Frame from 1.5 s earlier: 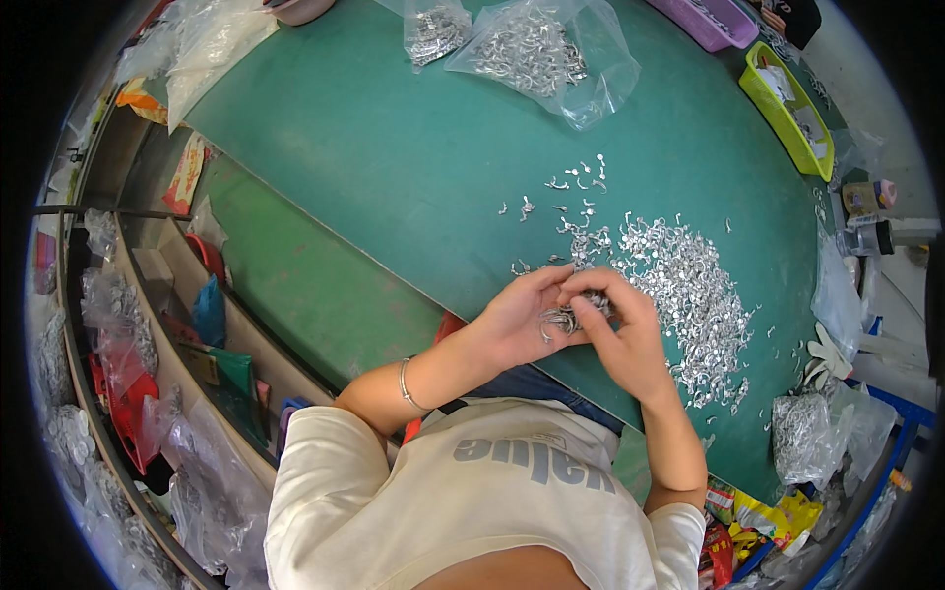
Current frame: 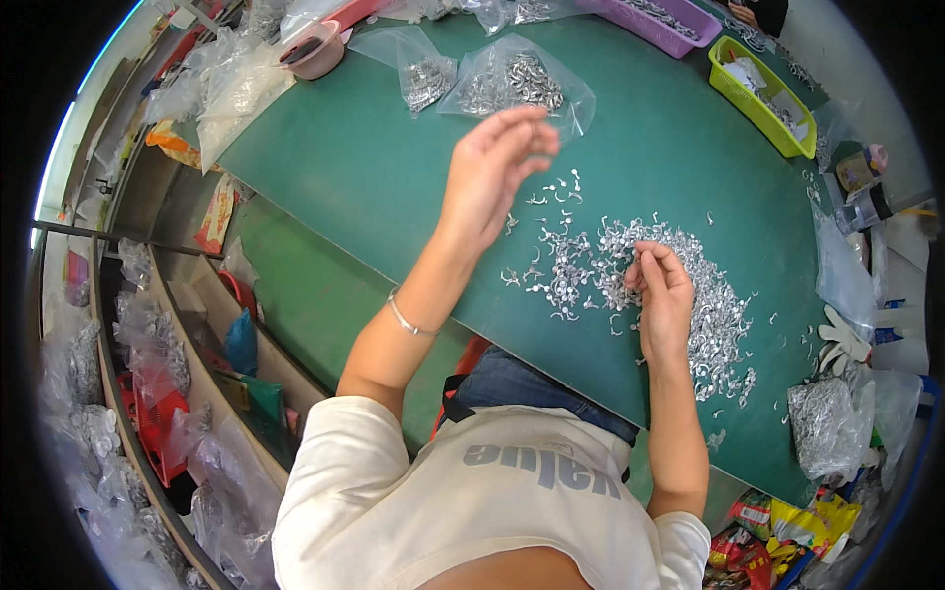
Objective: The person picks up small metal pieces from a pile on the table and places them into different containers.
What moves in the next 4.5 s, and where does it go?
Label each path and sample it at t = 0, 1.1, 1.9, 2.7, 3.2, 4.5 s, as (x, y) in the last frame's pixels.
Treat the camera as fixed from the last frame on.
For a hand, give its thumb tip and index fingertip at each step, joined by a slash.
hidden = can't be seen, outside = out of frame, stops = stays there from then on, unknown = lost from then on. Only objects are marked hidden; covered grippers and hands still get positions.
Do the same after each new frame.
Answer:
left hand: (528, 133)/(541, 112) (502, 231)/(510, 215) (491, 222)/(506, 216) (535, 286)/(536, 258) (539, 286)/(540, 258) (569, 296)/(593, 275)
right hand: (643, 253)/(632, 246) (585, 195)/(583, 187) (603, 196)/(593, 197) (574, 297)/(578, 287) (573, 287)/(578, 278) (689, 287)/(670, 290)

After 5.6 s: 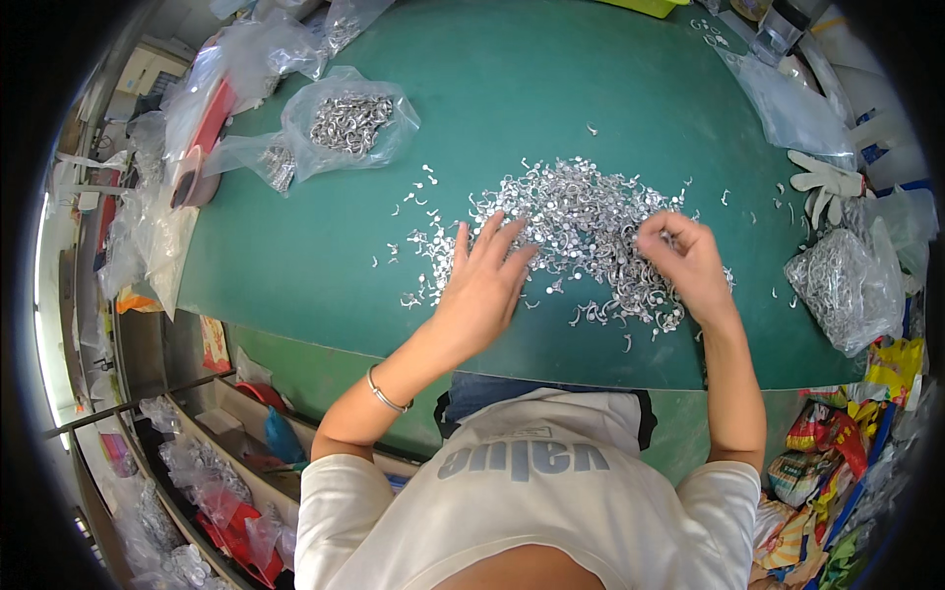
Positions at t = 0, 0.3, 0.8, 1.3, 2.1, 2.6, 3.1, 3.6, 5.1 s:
handful of small silver metal pieces: hidden hidden hidden hidden hidden hidden hidden (621, 290) (544, 324)
left hand: (512, 278)/(533, 245) (564, 249)/(565, 237) (552, 233)/(566, 217) (587, 218)/(596, 216) (582, 231)/(581, 222) (582, 235)/(569, 221) (565, 202)/(574, 204) (587, 240)/(625, 259) (560, 285)/(577, 276)
right hand: (642, 236)/(638, 246) (672, 201)/(671, 219) (637, 225)/(641, 220) (690, 204)/(677, 210) (665, 204)/(661, 210) (659, 197)/(649, 218) (620, 250)/(622, 246) (595, 288)/(604, 284) (625, 251)/(629, 236)

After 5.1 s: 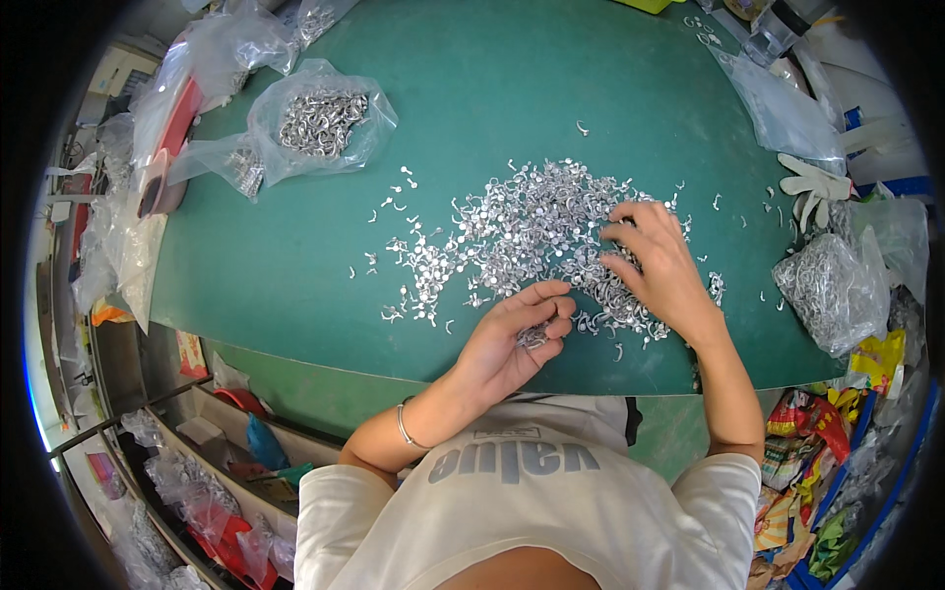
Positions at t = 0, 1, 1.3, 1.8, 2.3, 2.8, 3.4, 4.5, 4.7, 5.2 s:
handful of small silver metal pieces: (533, 336) (533, 359) (550, 355) (544, 340) (538, 324) (531, 308) (534, 303) hidden hidden (501, 320)
left hand: (549, 295)/(566, 286) (555, 308)/(582, 314) (563, 306)/(593, 307) (598, 309)/(594, 287) (584, 296)/(583, 281) (560, 275)/(560, 285) (550, 284)/(561, 280) (555, 299)/(551, 286) (553, 296)/(552, 284) (511, 285)/(512, 313)
right hand: (615, 256)/(619, 242) (636, 280)/(640, 270) (630, 290)/(628, 281) (641, 287)/(640, 279) (637, 290)/(637, 279) (610, 289)/(615, 279) (676, 264)/(672, 258) (669, 242)/(675, 238) (707, 249)/(699, 247) (653, 295)/(660, 278)

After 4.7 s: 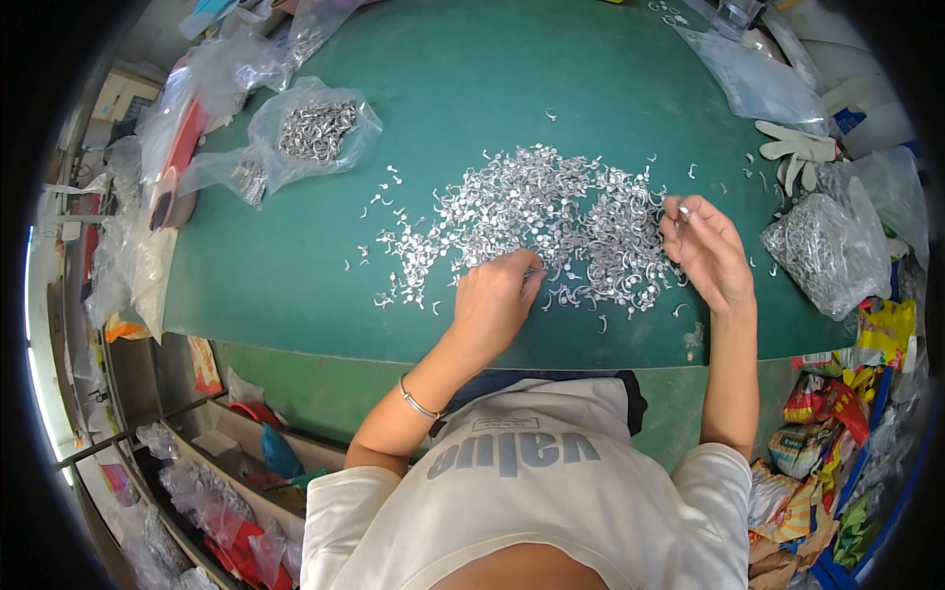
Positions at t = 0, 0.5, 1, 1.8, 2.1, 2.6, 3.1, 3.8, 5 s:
handful of small silver metal pieces: hidden (482, 295) (509, 283) (549, 265) (551, 258) (554, 245) (558, 230) (555, 231) (545, 237)
small bunch of curved metal pieces: hidden hidden hidden hidden hidden hidden (698, 183) (670, 205) (716, 203)
left hand: (537, 276)/(535, 263) (489, 262)/(492, 289) (527, 303)/(520, 290) (582, 265)/(588, 262) (598, 253)/(594, 238) (591, 252)/(592, 240) (568, 210)/(568, 214) (569, 193)/(584, 215) (572, 201)/(584, 216)
right hand: (683, 214)/(674, 213) (636, 268)/(641, 250) (694, 227)/(683, 216) (676, 203)/(668, 206) (642, 225)/(646, 217) (672, 189)/(667, 183) (699, 158)/(687, 163) (657, 212)/(661, 205) (707, 169)/(703, 186)

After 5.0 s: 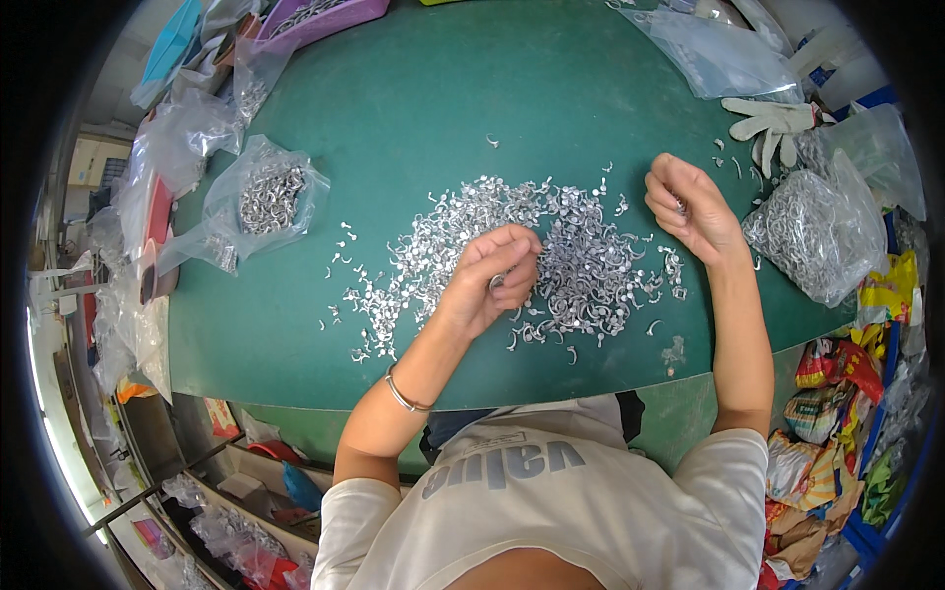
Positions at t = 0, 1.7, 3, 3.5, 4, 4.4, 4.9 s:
small bunch of curved metal pieces: (681, 208) (668, 196) (671, 217) (624, 226) (646, 207) (658, 196) (669, 215)
right hand: (666, 172)/(665, 191) (632, 207)/(630, 206) (638, 188)/(633, 187) (597, 235)/(599, 224) (615, 216)/(617, 206) (627, 198)/(628, 202) (641, 177)/(632, 187)

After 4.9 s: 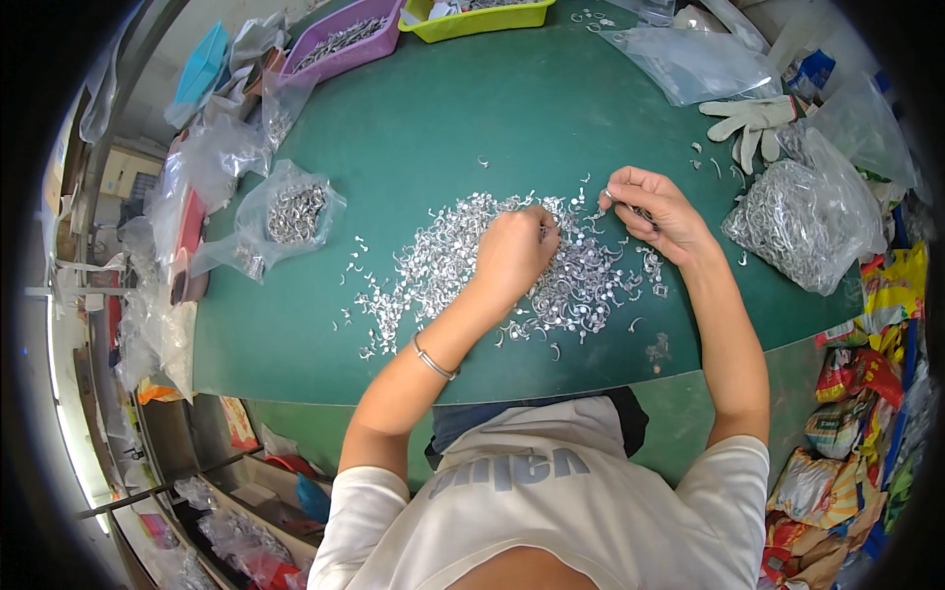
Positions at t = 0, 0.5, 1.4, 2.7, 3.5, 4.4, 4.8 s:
small bunch of curved metal pieces: (644, 215) (626, 223) (593, 237) hidden hidden hidden hidden
left hand: (554, 234)/(545, 229) (543, 223)/(545, 216) (536, 218)/(540, 212) (493, 211)/(507, 222) (413, 224)/(417, 199) (533, 276)/(540, 268) (526, 277)/(530, 270)
right hand: (614, 183)/(607, 193) (577, 201)/(567, 213) (570, 203)/(571, 227) (607, 184)/(586, 195) (629, 263)/(627, 241) (633, 265)/(633, 254) (627, 264)/(627, 258)

